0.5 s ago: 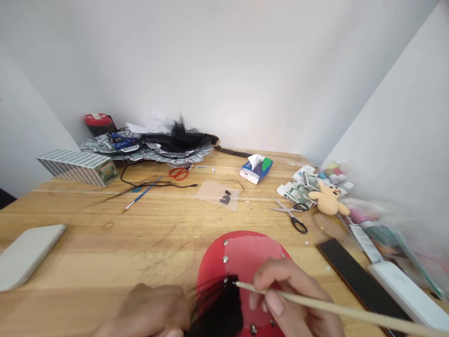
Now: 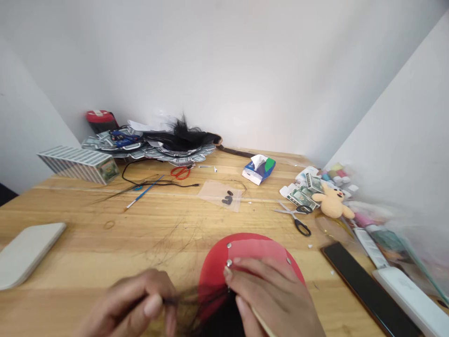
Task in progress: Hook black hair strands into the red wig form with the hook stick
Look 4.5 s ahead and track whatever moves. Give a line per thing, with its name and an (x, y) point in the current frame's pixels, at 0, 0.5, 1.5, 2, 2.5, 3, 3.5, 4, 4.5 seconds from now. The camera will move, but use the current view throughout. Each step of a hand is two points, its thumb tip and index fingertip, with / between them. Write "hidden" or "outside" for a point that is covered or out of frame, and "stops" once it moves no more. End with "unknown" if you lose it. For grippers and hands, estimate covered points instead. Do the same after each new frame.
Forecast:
wooden hook stick: (264, 325) (291, 278) (325, 166) (333, 174) (346, 178) (277, 201) (289, 204) (320, 203) (353, 179)
small bundle of black hair strands: hidden (236, 212) (254, 155) (237, 149) (246, 159) (255, 170) (251, 177) (259, 173) (240, 144)
right hand: (242, 290)/(225, 283) (257, 248)/(244, 231) (274, 149)/(275, 161) (282, 153)/(283, 159) (298, 158)/(301, 163) (258, 172)/(266, 175) (269, 168)/(265, 163) (276, 168)/(279, 180) (297, 151)/(292, 169)

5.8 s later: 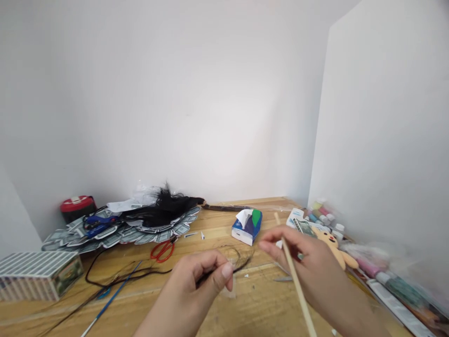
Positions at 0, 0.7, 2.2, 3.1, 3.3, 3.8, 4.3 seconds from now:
wooden hook stick: (296, 283) (284, 287) (273, 284) (264, 289) (262, 288) (259, 295) (282, 281)
small bundle of black hair strands: (236, 269) (247, 270) (208, 246) (234, 266) (232, 261) (224, 249) (247, 271)
left hand: (238, 261)/(226, 293) (245, 267)/(244, 284) (205, 238)/(200, 260) (235, 259)/(232, 280) (234, 252)/(235, 270) (224, 245)/(225, 258) (250, 272)/(244, 280)
right hand: (261, 240)/(264, 250) (252, 264)/(259, 283) (252, 242)/(245, 230) (242, 261)/(244, 280) (235, 256)/(233, 274) (224, 259)/(227, 278) (243, 272)/(234, 268)

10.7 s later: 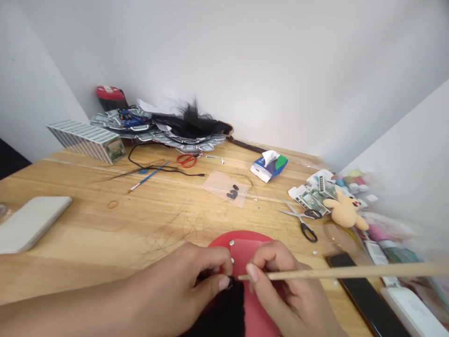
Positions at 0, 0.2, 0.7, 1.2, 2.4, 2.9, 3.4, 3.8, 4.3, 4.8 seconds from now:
wooden hook stick: (344, 272) (348, 269) (351, 265) (343, 254) (326, 249) (327, 265) (333, 270) (338, 274) (344, 255) (348, 282)
small bundle of black hair strands: (229, 281) (230, 281) hidden hidden hidden hidden hidden hidden (213, 262) (213, 267)
left hand: (225, 277)/(226, 300) (229, 277)/(228, 300) (228, 274)/(226, 301) (218, 289)/(229, 302) (221, 307)/(231, 319) (221, 303)/(235, 311) (213, 293)/(235, 303) (216, 286)/(235, 296) (215, 255)/(217, 271) (213, 258)/(210, 274)
right hand: (254, 263)/(253, 282) (254, 265)/(255, 285) (256, 263)/(257, 284) (253, 260)/(255, 281) (255, 254)/(253, 275) (258, 266)/(256, 287) (253, 265)/(254, 284) (258, 264)/(255, 283) (252, 262)/(251, 283) (249, 269)/(249, 287)

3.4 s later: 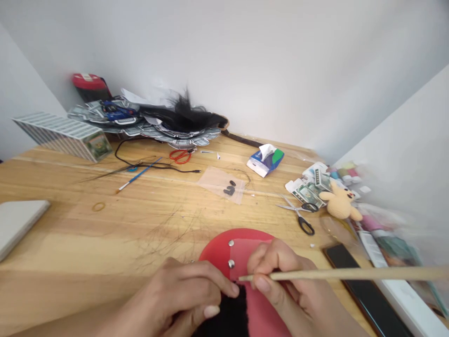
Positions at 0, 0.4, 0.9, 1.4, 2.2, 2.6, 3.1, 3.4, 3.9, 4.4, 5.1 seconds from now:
wooden hook stick: (344, 274) (349, 278) (355, 258) (360, 286) (357, 275) (357, 272) (355, 269) (355, 267) (354, 261) (354, 265) (356, 266)
small bundle of black hair strands: hidden hidden (213, 269) (212, 274) (211, 262) (210, 261) (211, 277) (209, 269) (209, 263) (209, 266) (208, 257)
left hand: (213, 303)/(238, 315) (216, 295)/(238, 306) (214, 262)/(217, 279) (212, 265)/(209, 282) (212, 254)/(214, 270) (211, 253)/(210, 267) (210, 267)/(210, 288) (209, 261)/(207, 278) (208, 255)/(206, 271) (212, 257)/(209, 278) (210, 248)/(209, 262)

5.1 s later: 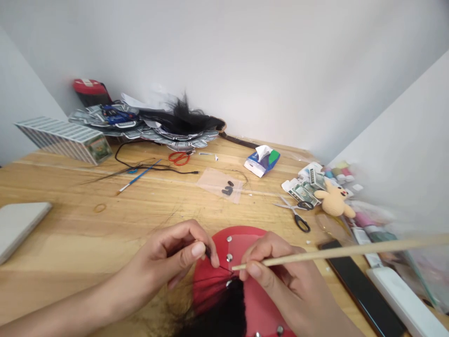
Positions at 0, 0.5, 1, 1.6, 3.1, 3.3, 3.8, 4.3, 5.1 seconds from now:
wooden hook stick: (340, 252) (333, 244) (326, 238) (337, 250) (331, 243) (326, 239) (309, 230) (311, 230) (327, 234)
small bundle of black hair strands: (208, 250) (209, 254) (212, 262) (210, 269) (210, 268) (210, 265) (213, 271) (216, 278) (214, 270)
left hand: (209, 241)/(208, 255) (210, 243)/(209, 260) (212, 253)/(210, 273) (213, 263)/(211, 287) (208, 256)/(209, 278) (208, 257)/(207, 279) (210, 262)/(210, 280) (215, 271)/(212, 290) (218, 262)/(213, 280)
right hand: (248, 261)/(247, 278) (247, 260)/(246, 277) (244, 258)/(253, 285) (248, 261)/(248, 280) (247, 260)/(248, 282) (247, 257)/(248, 279) (245, 251)/(250, 278) (246, 251)/(258, 282) (254, 249)/(262, 278)

